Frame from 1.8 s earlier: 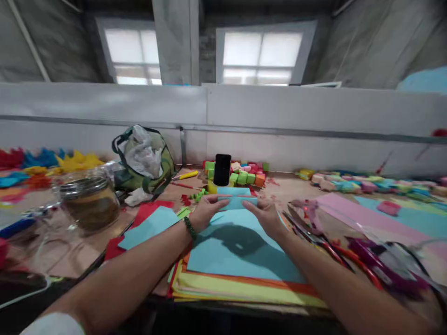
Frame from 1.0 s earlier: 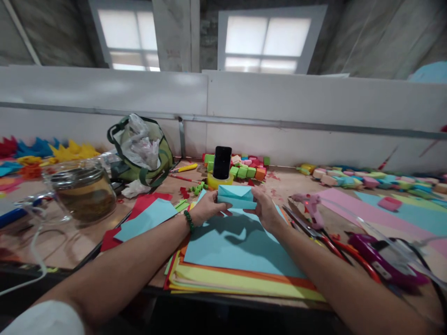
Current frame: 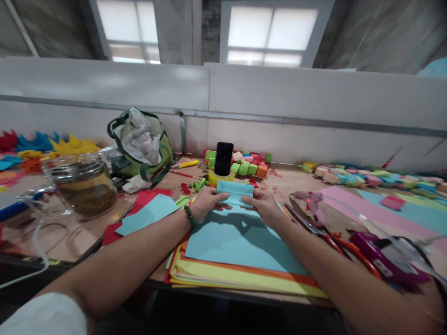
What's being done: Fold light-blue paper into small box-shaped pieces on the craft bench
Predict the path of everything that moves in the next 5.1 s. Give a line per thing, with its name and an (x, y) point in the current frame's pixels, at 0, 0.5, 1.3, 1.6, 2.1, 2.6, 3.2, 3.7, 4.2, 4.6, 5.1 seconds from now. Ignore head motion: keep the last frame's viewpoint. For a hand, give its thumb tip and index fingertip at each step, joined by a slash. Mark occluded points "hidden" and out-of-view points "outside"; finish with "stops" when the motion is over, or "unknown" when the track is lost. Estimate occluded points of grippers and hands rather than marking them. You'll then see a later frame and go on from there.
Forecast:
folded light-blue paper piece: (235, 194) (234, 191) (237, 194) (237, 193) (237, 192) (238, 192) (239, 193) (235, 195) (232, 193) (230, 194) (239, 203)
left hand: (233, 194)/(231, 198) (233, 193)/(230, 192) (234, 196)/(233, 197) (232, 192)/(230, 196) (232, 192)/(229, 194) (234, 194)/(230, 195) (231, 196)/(230, 193) (230, 193)/(230, 198) (229, 184)/(226, 194) (230, 194)/(226, 196) (238, 199)/(235, 210)
right hand: (241, 197)/(241, 194) (245, 192)/(254, 186) (242, 195)/(243, 197) (242, 197)/(242, 195) (242, 197)/(242, 193) (243, 198)/(243, 192) (244, 200)/(243, 193) (247, 201)/(243, 193) (243, 202)/(240, 196) (245, 205)/(236, 190) (233, 214)/(235, 217)

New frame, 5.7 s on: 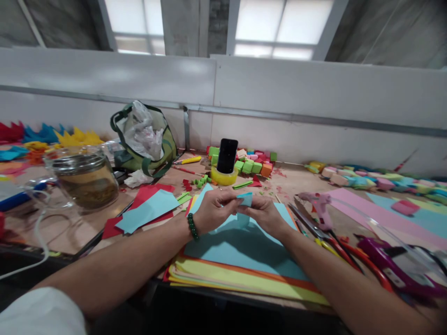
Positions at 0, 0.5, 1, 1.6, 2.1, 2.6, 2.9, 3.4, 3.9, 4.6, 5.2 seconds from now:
folded light-blue paper piece: (244, 204) (244, 206) (242, 209) (242, 213) (241, 214) (246, 208) (248, 208) (246, 210) (245, 208) (248, 208) (244, 206)
left hand: (242, 200)/(239, 213) (242, 201)/(249, 200) (238, 202)/(246, 201) (243, 202)/(241, 206) (238, 203)/(235, 209) (242, 194)/(243, 201) (246, 199)/(246, 203) (247, 198)/(243, 207) (245, 201)/(249, 202) (246, 198)/(254, 193) (245, 203)/(251, 195)
right hand: (238, 208)/(234, 210) (240, 213)/(235, 215) (238, 219)/(235, 221) (237, 223)/(236, 222) (237, 217)/(236, 225) (241, 203)/(237, 207) (240, 203)/(238, 208) (240, 205)/(234, 208) (239, 207)/(235, 210) (244, 205)/(236, 205) (238, 220)/(239, 212)

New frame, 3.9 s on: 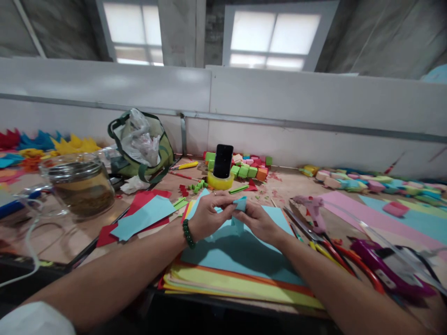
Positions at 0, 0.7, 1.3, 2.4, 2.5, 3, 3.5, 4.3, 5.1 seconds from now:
folded light-blue paper piece: (239, 212) (242, 212) (239, 210) (237, 219) (237, 220) (239, 220) (241, 220) (242, 217) (241, 221)
left hand: (239, 205)/(243, 206) (239, 203)/(248, 198) (239, 208)/(245, 199) (240, 203)/(232, 213) (243, 204)/(232, 213) (239, 205)/(236, 214) (240, 204)/(240, 214) (242, 205)/(243, 204) (240, 205)/(231, 213)
right hand: (234, 211)/(230, 214) (238, 209)/(231, 209) (233, 224)/(234, 216) (235, 207)/(228, 218) (234, 209)/(229, 220) (236, 208)/(232, 220) (237, 206)/(233, 221) (241, 202)/(234, 216) (244, 202)/(225, 218)

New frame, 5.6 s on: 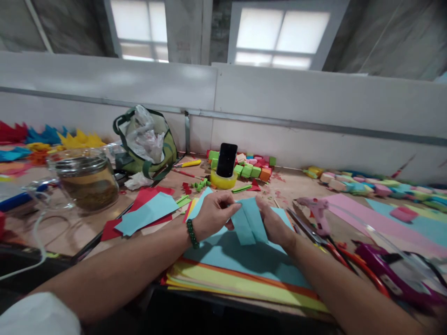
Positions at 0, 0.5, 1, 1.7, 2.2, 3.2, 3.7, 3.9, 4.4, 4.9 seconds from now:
folded light-blue paper piece: (249, 221) (244, 207) (241, 193) (239, 195) (236, 196) (235, 199) (244, 210) stops
left hand: (245, 204)/(234, 211) (234, 191)/(226, 200) (226, 183)/(219, 193) (230, 194)/(227, 194) (226, 186)/(225, 192) (236, 198)/(230, 203) (246, 208)/(247, 211) (244, 211)/(249, 214) stops
right hand: (256, 193)/(229, 217) (255, 201)/(233, 206) (243, 201)/(243, 200) (246, 200)/(247, 198) (250, 203)/(248, 201) (254, 195)/(248, 190) (247, 206)/(249, 208) stops

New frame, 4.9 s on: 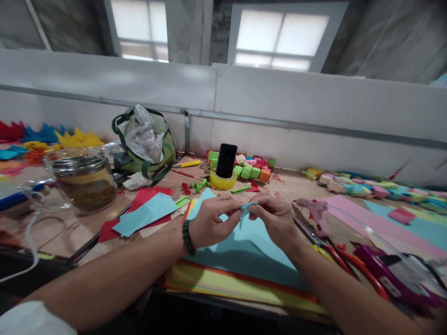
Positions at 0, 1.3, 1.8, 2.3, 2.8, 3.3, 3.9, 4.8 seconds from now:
folded light-blue paper piece: (245, 212) (245, 219) (244, 217) (242, 217) (251, 199) (232, 200) (243, 211) (242, 218)
left hand: (244, 212)/(252, 213) (243, 210)/(247, 216) (249, 214)/(240, 223) (252, 224)/(249, 231) (248, 215)/(244, 218) (240, 194)/(239, 198) (252, 220)/(247, 224) (253, 226)/(245, 226)
right hand: (248, 206)/(251, 209) (250, 206)/(253, 211) (250, 200)/(253, 206) (243, 206)/(244, 211) (267, 187)/(268, 192) (244, 214)/(248, 225) (259, 214)/(252, 212) (253, 216)/(249, 220)

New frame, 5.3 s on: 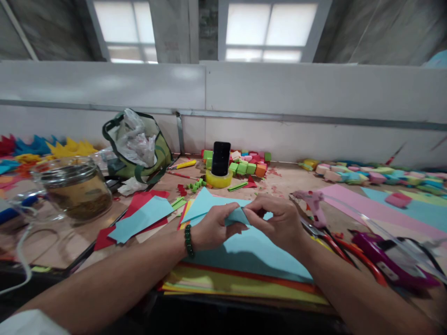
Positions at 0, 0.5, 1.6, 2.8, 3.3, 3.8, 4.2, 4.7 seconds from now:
folded light-blue paper piece: (237, 216) (232, 218) (237, 218) (225, 227) (234, 224) stops
left hand: (249, 228)/(242, 227) (248, 230)/(241, 226) (241, 239)/(244, 220) (254, 302)/(229, 251) (253, 298)/(229, 250) (250, 298)/(229, 249) stops
right hand: (246, 210)/(245, 219) (244, 201)/(240, 202) (243, 217)/(242, 215) (223, 229)/(234, 221) (236, 214)/(245, 209) (225, 224)/(233, 218) (230, 223)/(239, 218) (243, 216)/(252, 212)

